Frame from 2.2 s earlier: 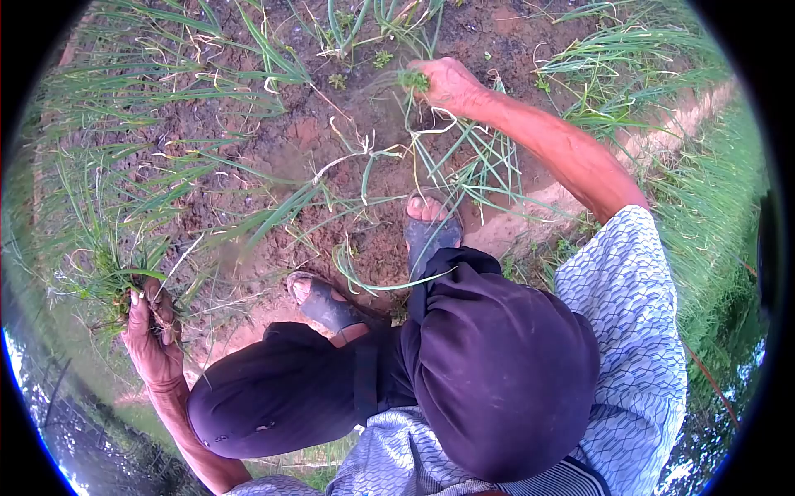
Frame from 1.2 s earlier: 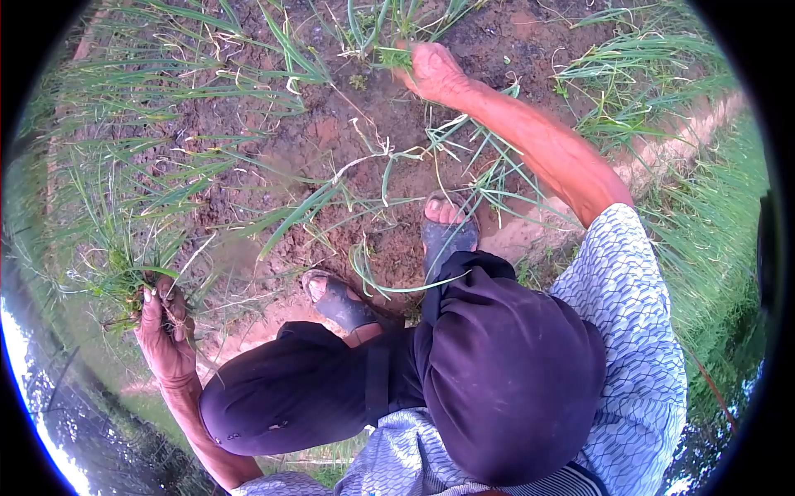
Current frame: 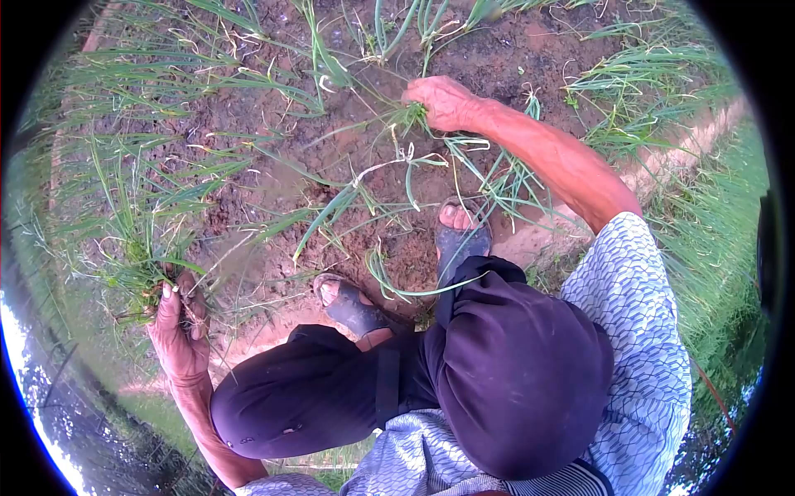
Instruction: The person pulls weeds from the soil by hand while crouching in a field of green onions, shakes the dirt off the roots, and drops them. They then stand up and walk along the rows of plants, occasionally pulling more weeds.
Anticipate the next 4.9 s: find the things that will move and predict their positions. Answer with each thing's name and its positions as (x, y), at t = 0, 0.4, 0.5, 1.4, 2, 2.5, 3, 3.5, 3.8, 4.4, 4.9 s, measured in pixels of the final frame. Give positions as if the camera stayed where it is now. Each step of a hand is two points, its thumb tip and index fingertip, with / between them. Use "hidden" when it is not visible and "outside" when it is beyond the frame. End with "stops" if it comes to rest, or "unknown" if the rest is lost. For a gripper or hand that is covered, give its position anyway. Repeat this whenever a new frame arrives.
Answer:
large bundle of grassy weeds: (143, 273) (139, 277) (138, 276) (138, 283) (198, 232) (163, 275) (154, 407) (238, 353) (234, 324) (237, 318) (277, 375)
small clump of leafy weeds: (410, 115) (363, 51) (356, 55) (363, 54) (294, 34) hidden hidden hidden hidden hidden hidden
left hand: (165, 287)/(169, 266) (164, 291)/(167, 270) (161, 294)/(165, 275) (158, 297)/(163, 280) (219, 246)/(229, 234) (194, 279)/(179, 255) (156, 397)/(155, 390) (251, 345)/(250, 346) (249, 326)/(245, 330) (252, 329)/(248, 334) (287, 368)/(287, 364)
right hand: (421, 104)/(402, 99) (393, 45)/(374, 38) (387, 45)/(378, 42) (369, 53)/(374, 46) (287, 50)/(279, 46) (160, 308)/(183, 287) (201, 215)/(222, 160) (341, 296)/(363, 226) (300, 325)/(319, 271) (314, 317)/(319, 280) (261, 315)/(262, 311)

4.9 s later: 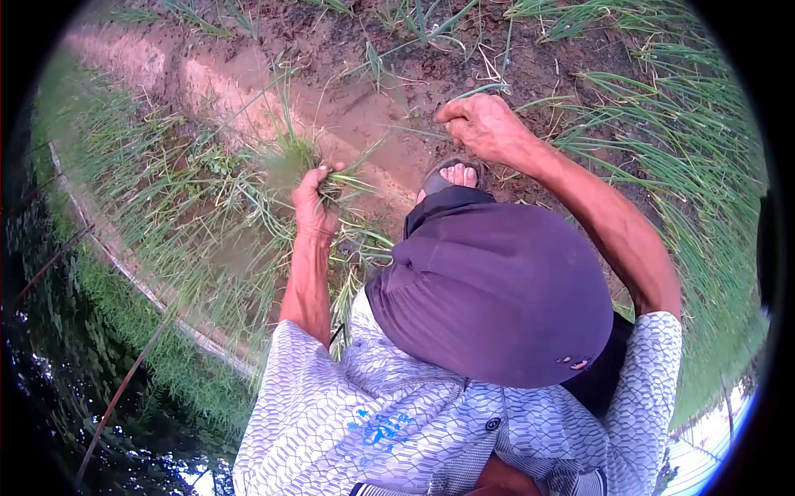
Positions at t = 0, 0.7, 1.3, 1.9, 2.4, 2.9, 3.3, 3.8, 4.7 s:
large bundle of grassy weeds: (296, 161) (329, 138) (380, 108) (129, 296) hidden hidden hidden hidden hidden
left hand: (322, 169)/(326, 166) (361, 164)/(354, 158) (386, 139)/(367, 134) (133, 326)/(118, 317) (191, 209)/(184, 202) (595, 44)/(616, 34) (690, 82)/(698, 61) (683, 158)/(697, 155) (693, 225)/(703, 217)
right hand: (458, 124)/(443, 115) (454, 89)/(459, 92) (445, 123)/(447, 118) (471, 97)/(478, 101) (501, 53)/(505, 57) (738, 354)/(740, 346) (580, 346)/(575, 347) (577, 287)/(582, 282) (603, 316)/(600, 317)

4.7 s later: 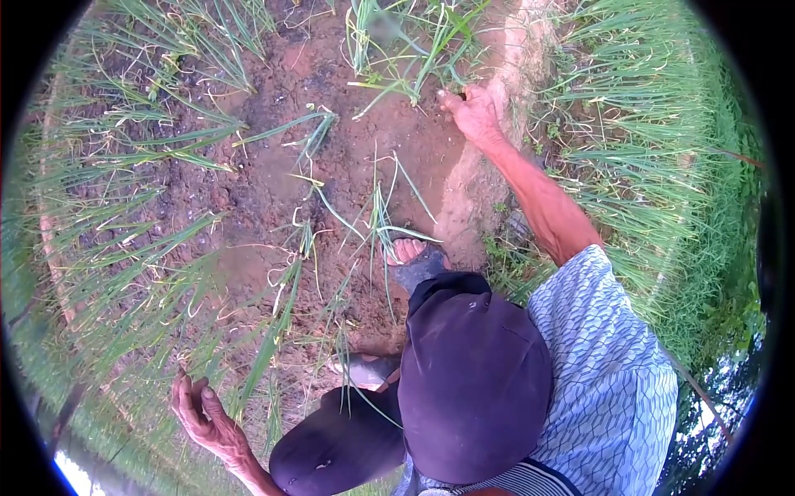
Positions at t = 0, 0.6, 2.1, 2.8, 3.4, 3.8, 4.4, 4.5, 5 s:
handful of long grass weeds: (445, 43) (427, 48) (355, 52) (394, 24) outside (487, 79) (534, 47) (534, 55) (470, 47)
left hand: (205, 393)/(185, 378) (207, 393)/(191, 379) (216, 384)/(203, 371) (216, 376)/(204, 362) (221, 372)/(208, 357) (227, 370)/(216, 356) stops
right hand: (443, 99)/(448, 100) (415, 89)/(418, 74) (367, 65)/(368, 54) (414, 24)/(408, 22) (409, 13)/(420, 16) (506, 90)/(493, 72) (502, 53)/(504, 47) (510, 65)/(510, 62) (486, 58)/(482, 40)

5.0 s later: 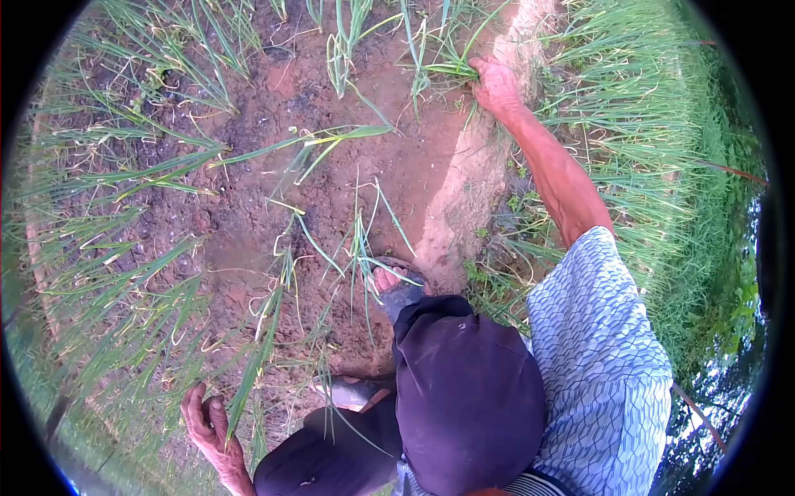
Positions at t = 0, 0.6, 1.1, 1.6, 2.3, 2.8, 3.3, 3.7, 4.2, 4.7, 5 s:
handful of long grass weeds: (457, 69) (453, 72) (461, 79) (482, 41) (388, 28) (378, 19) outside (402, 2) (361, 19) (367, 50) (360, 63)
left hand: (215, 401)/(203, 387) (213, 396)/(202, 381) (208, 404)/(197, 388) (210, 403)/(199, 388) (211, 396)/(199, 384) (210, 389)/(199, 376) (207, 383)/(198, 370) stops
right hand: (472, 81)/(470, 63) (463, 91)/(465, 72) (467, 99)/(466, 87) (464, 54)/(467, 48) (416, 33)/(412, 32) (394, 29)/(395, 18) (381, 1)/outside (384, 25)/(390, 28) (355, 31)/(354, 25) (380, 73)/(379, 59) (375, 76)/(379, 60)

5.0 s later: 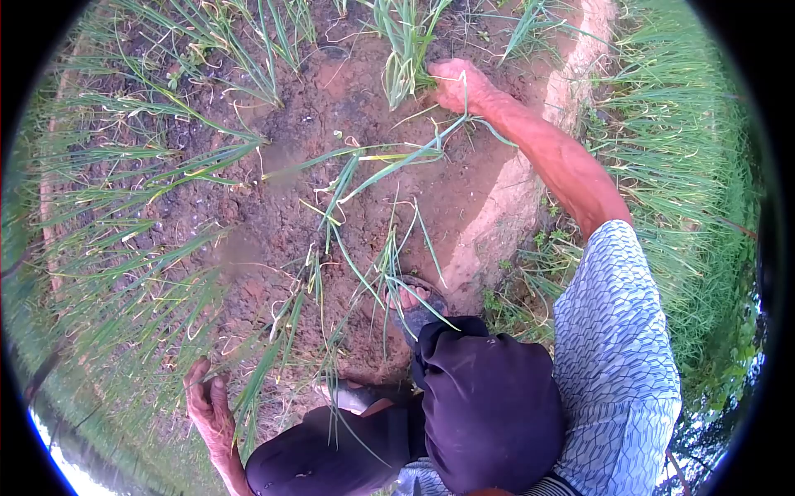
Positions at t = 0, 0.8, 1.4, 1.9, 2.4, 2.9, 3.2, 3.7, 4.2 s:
handful of long grass weeds: (416, 77) (495, 8) (290, 122) (240, 86) (196, 76) (173, 73) (171, 70) (194, 24) (194, 1)
left hand: (217, 379)/(207, 364) (214, 394)/(205, 378) (211, 427)/(201, 413) (233, 293)/(234, 286) (283, 210)/(263, 207) stops
right hand: (430, 94)/(436, 78) (462, 39)/(451, 37) (315, 104)/(309, 104) (254, 91)/(243, 82) (219, 78)/(221, 70) (198, 62)/(183, 54) (191, 58)/(185, 59) (213, 21)/(214, 13) (201, 17)/(212, 7)

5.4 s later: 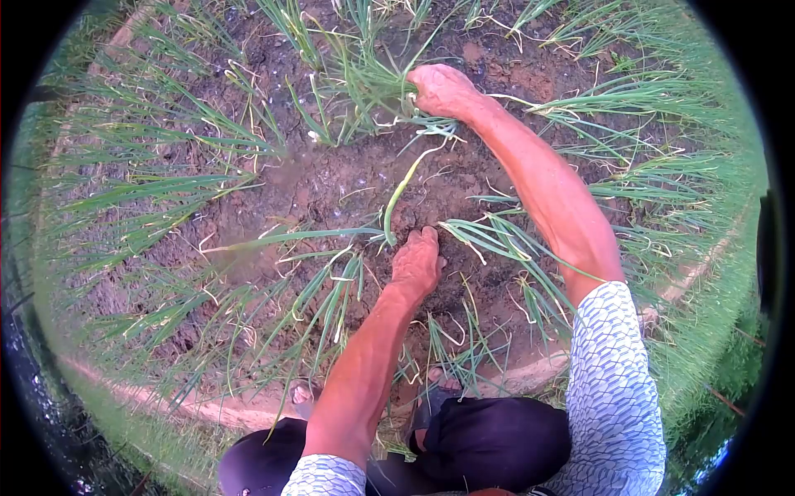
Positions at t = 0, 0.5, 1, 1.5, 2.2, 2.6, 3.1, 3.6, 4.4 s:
handful of long grass weeds: (388, 84) (472, 25) (354, 50) (423, 22) (356, 62) (373, 0) (189, 270) (229, 275) (271, 149)
left hand: (441, 263)/(428, 237) (442, 262)/(429, 240) (440, 263)/(429, 237) (436, 260)/(426, 238) (431, 264)/(426, 238) (433, 263)/(428, 239) (354, 409)/(365, 389) (232, 448)/(226, 427) (249, 418)/(246, 398)
right hand: (409, 99)/(407, 86) (447, 48)/(452, 43) (370, 66)/(372, 60) (410, 59)/(416, 49) (364, 69)/(364, 58) (355, 29)/(366, 20) (205, 267)/(209, 261) (247, 272)/(242, 264) (287, 169)/(299, 158)

